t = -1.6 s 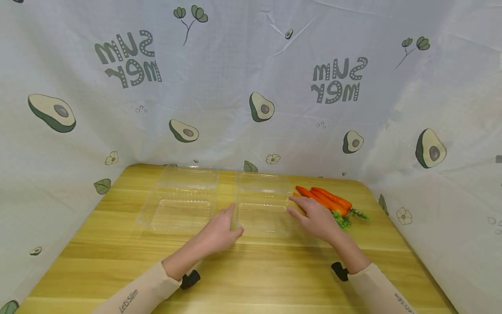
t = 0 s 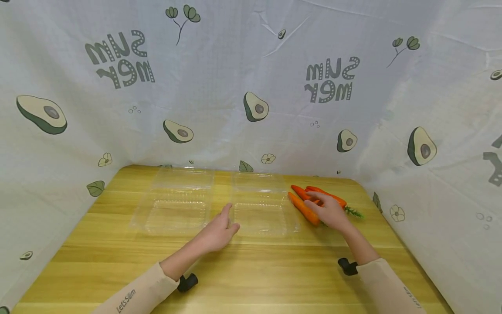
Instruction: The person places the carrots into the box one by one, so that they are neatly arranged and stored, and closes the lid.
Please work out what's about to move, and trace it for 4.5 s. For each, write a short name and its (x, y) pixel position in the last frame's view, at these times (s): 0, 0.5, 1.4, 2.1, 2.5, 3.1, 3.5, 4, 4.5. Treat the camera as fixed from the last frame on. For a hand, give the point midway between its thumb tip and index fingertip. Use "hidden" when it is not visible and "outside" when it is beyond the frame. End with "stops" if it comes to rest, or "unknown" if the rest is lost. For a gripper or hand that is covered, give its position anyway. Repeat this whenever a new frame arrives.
right hand: (315, 199) (318, 204) (321, 209) (325, 213) (328, 213) (332, 209) (330, 214) stops

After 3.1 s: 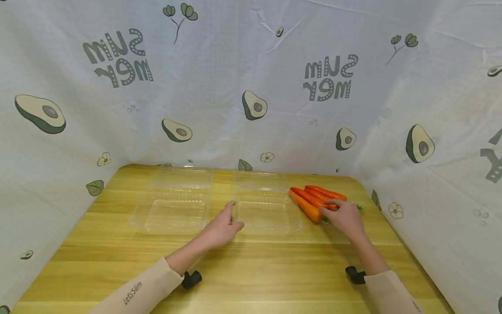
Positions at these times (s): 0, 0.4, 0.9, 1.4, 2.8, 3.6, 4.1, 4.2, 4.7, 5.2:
right hand: (331, 207) (329, 212) (328, 213) (328, 214) (327, 218) (330, 217) (331, 214) (331, 214) (333, 211) (333, 207)

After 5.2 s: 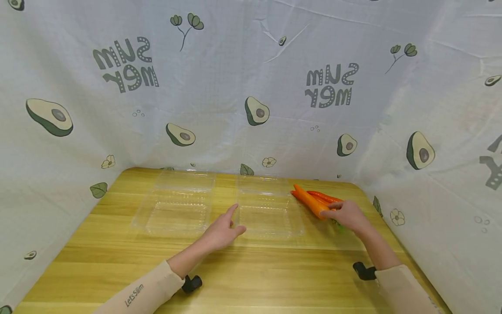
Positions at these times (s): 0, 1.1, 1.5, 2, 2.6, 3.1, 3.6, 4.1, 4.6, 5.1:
light orange carrot with green leaves: (311, 203) (305, 195) (298, 193) (289, 195) (280, 198) (273, 199) (270, 203) (267, 207) stops
right hand: (334, 212) (326, 204) (319, 201) (311, 202) (303, 205) (297, 206) (293, 208) (291, 212) stops

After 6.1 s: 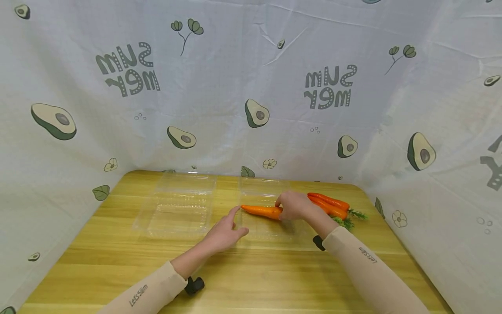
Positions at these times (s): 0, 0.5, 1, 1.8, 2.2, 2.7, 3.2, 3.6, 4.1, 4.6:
right hand: (288, 215) (284, 216) (286, 213) (285, 211) (284, 213) (284, 211) (287, 209) (291, 209) (298, 206) (304, 204)

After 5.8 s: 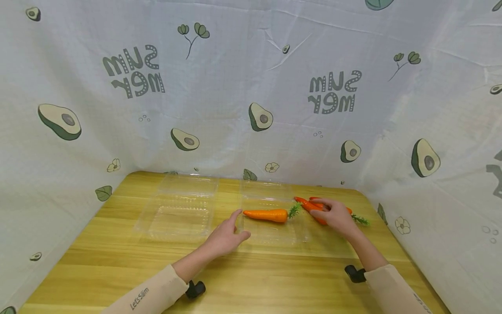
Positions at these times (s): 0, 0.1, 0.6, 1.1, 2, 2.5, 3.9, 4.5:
right hand: (320, 207) (321, 207) (326, 209) (330, 211) (333, 216) (335, 216) (337, 221) (337, 221)

